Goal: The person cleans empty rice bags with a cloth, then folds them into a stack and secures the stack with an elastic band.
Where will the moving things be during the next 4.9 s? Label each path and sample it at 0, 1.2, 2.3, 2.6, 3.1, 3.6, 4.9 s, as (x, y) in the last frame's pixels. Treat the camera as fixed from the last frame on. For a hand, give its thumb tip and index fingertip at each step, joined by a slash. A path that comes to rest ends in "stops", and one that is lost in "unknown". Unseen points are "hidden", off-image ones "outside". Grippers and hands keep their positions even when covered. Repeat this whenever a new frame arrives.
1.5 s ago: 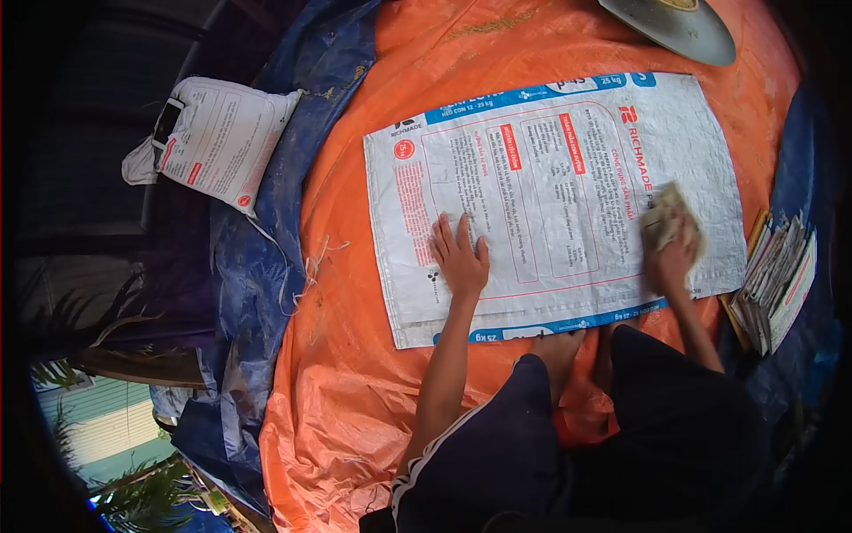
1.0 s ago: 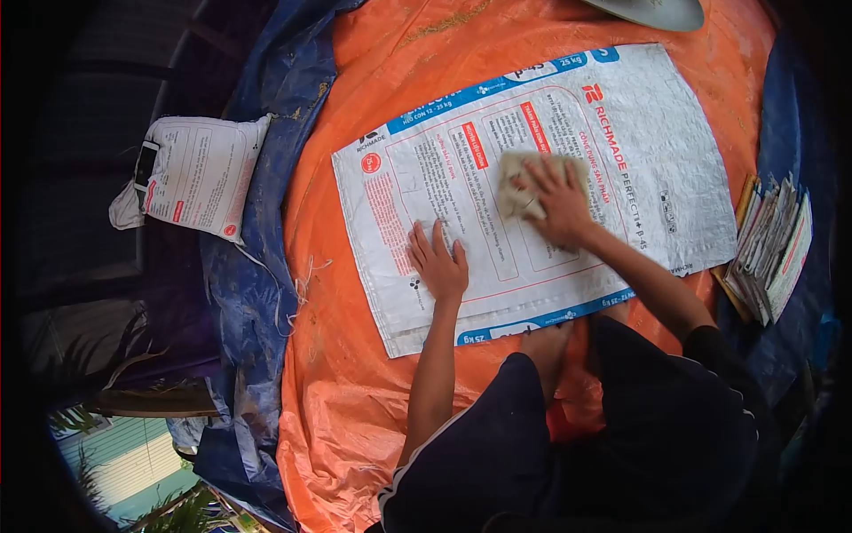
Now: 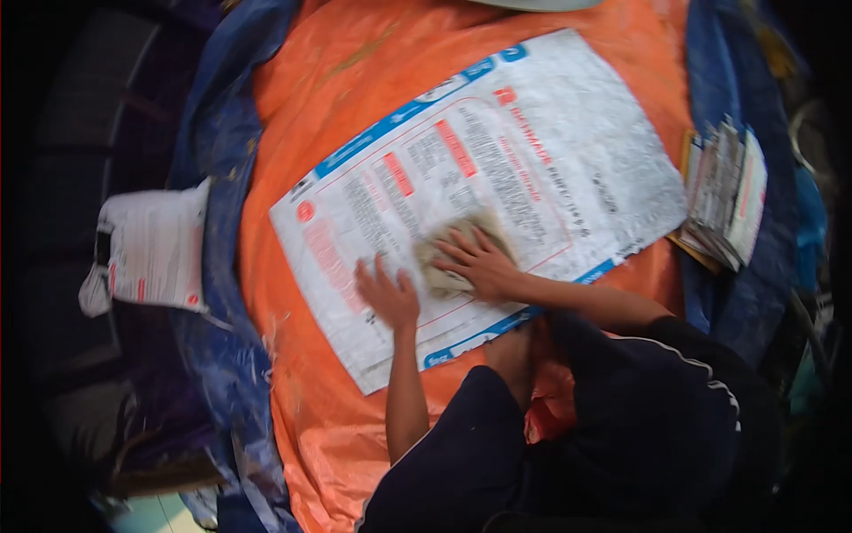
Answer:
beige cleaning cloth: (463, 253) (447, 226) (428, 191) (510, 79) (518, 136) (454, 100) (474, 85)
right hand: (467, 294)/(433, 263) (440, 264)/(419, 234) (417, 221)/(402, 191) (485, 92)/(487, 62) (498, 154)/(499, 124) (443, 120)/(434, 93) (464, 103)/(457, 73)

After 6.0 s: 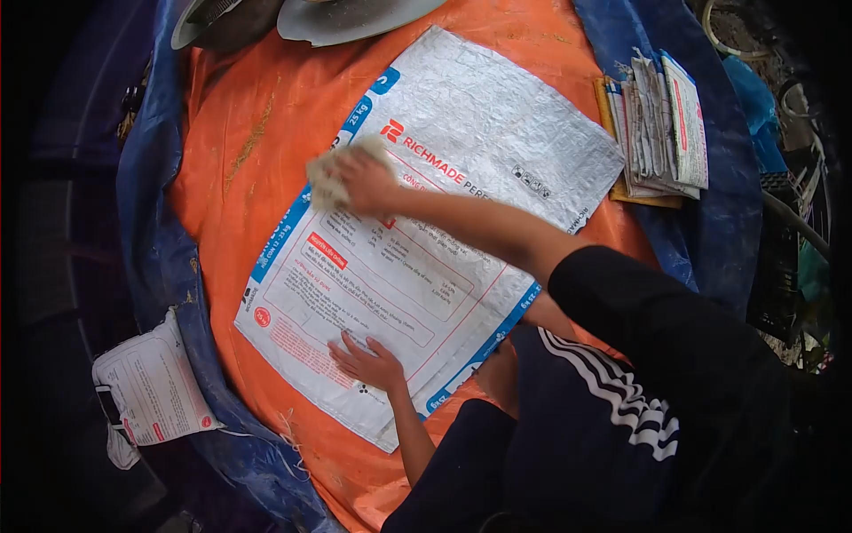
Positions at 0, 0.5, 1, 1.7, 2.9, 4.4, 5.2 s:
beige cleaning cloth: (349, 173) (450, 108) (328, 209) (457, 124) (447, 151) (398, 304) (475, 177)
right hand: (335, 206)/(322, 178) (425, 134)/(420, 101) (325, 247)/(311, 216) (437, 148)/(435, 119) (435, 175)/(427, 140) (420, 332)/(382, 315) (480, 201)/(465, 172)

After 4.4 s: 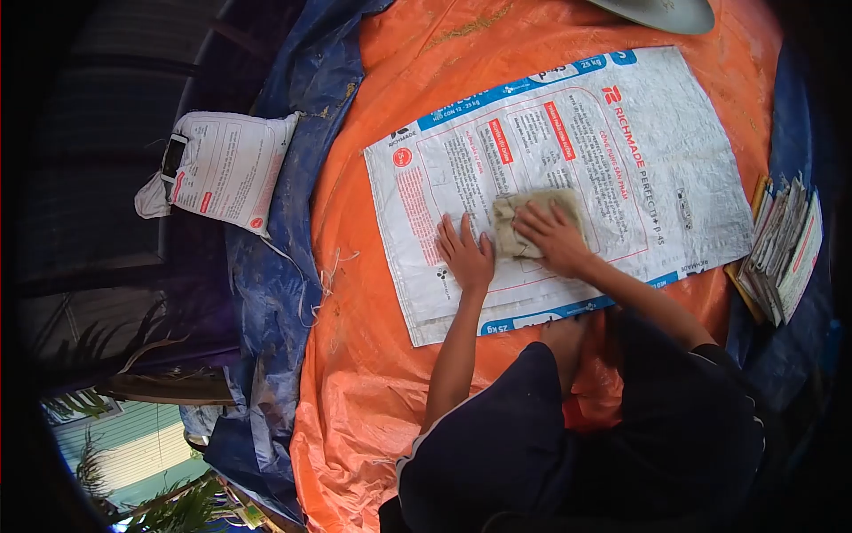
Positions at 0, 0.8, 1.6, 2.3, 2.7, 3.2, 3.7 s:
beige cleaning cloth: (535, 223) (647, 174) (724, 158) (593, 211) (672, 143) (680, 191) (564, 252)
right hand: (534, 258)/(517, 221) (639, 195)/(643, 165) (706, 170)/(720, 146) (597, 248)/(585, 207) (666, 171)/(667, 141) (670, 209)/(678, 184) (578, 282)/(560, 250)

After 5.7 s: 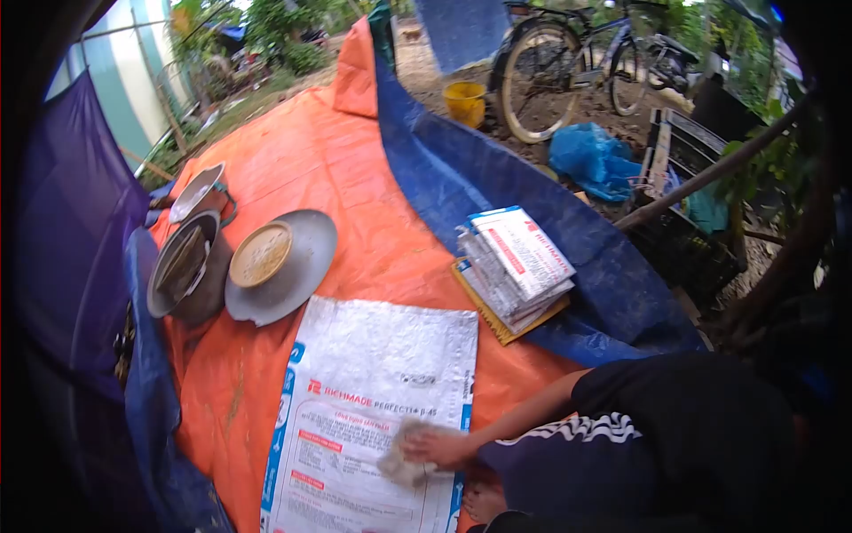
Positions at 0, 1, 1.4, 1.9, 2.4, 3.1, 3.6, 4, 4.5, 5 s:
beige cleaning cloth: (410, 452) (423, 350) (423, 349) (421, 414) (429, 462) (419, 376) (414, 403) (426, 484) (423, 369) (437, 484)
right hand: (436, 469)/(404, 459) (431, 368)/(417, 343) (430, 369)/(416, 345) (436, 434)/(413, 411) (463, 467)/(421, 470) (435, 385)/(420, 361) (431, 428)/(406, 413) (455, 489)/(419, 498) (436, 386)/(414, 369) (465, 489)/(431, 490)

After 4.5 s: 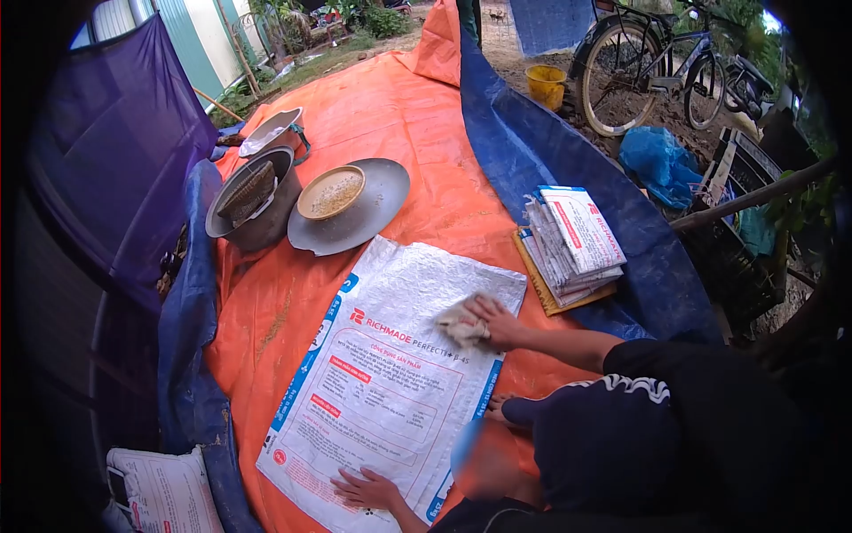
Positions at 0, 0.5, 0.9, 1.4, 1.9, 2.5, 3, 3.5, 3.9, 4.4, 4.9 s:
beige cleaning cloth: (467, 321) (451, 437) (446, 386) (468, 338) (448, 442) (476, 308) (431, 428) (456, 360) (469, 352) (447, 426) (474, 316)
right hand: (476, 340)/(459, 319) (476, 449)/(444, 442) (468, 402)/(438, 394) (478, 350)/(472, 338) (463, 450)/(447, 447) (485, 316)/(478, 305) (443, 446)/(428, 427) (463, 362)/(460, 352) (479, 360)/(479, 351) (453, 427)/(447, 416) (484, 324)/(484, 314)

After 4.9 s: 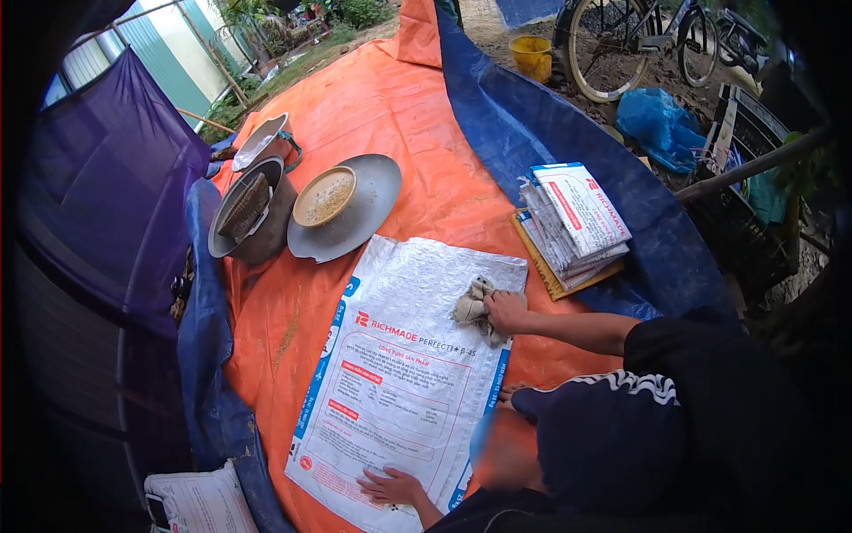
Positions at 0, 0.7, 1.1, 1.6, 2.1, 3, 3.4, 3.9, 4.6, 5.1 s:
beige cleaning cloth: (478, 308) (464, 375) (472, 333) (462, 411) (474, 308) (469, 277) (460, 285) (451, 284) (419, 425) (427, 340)
right hand: (489, 315)/(489, 305) (469, 369)/(464, 362) (483, 340)/(481, 329) (478, 409)/(466, 401) (489, 324)/(486, 307) (480, 285)/(475, 276) (461, 309)/(449, 291) (460, 319)/(446, 301) (440, 429)/(410, 415) (429, 342)/(410, 319)

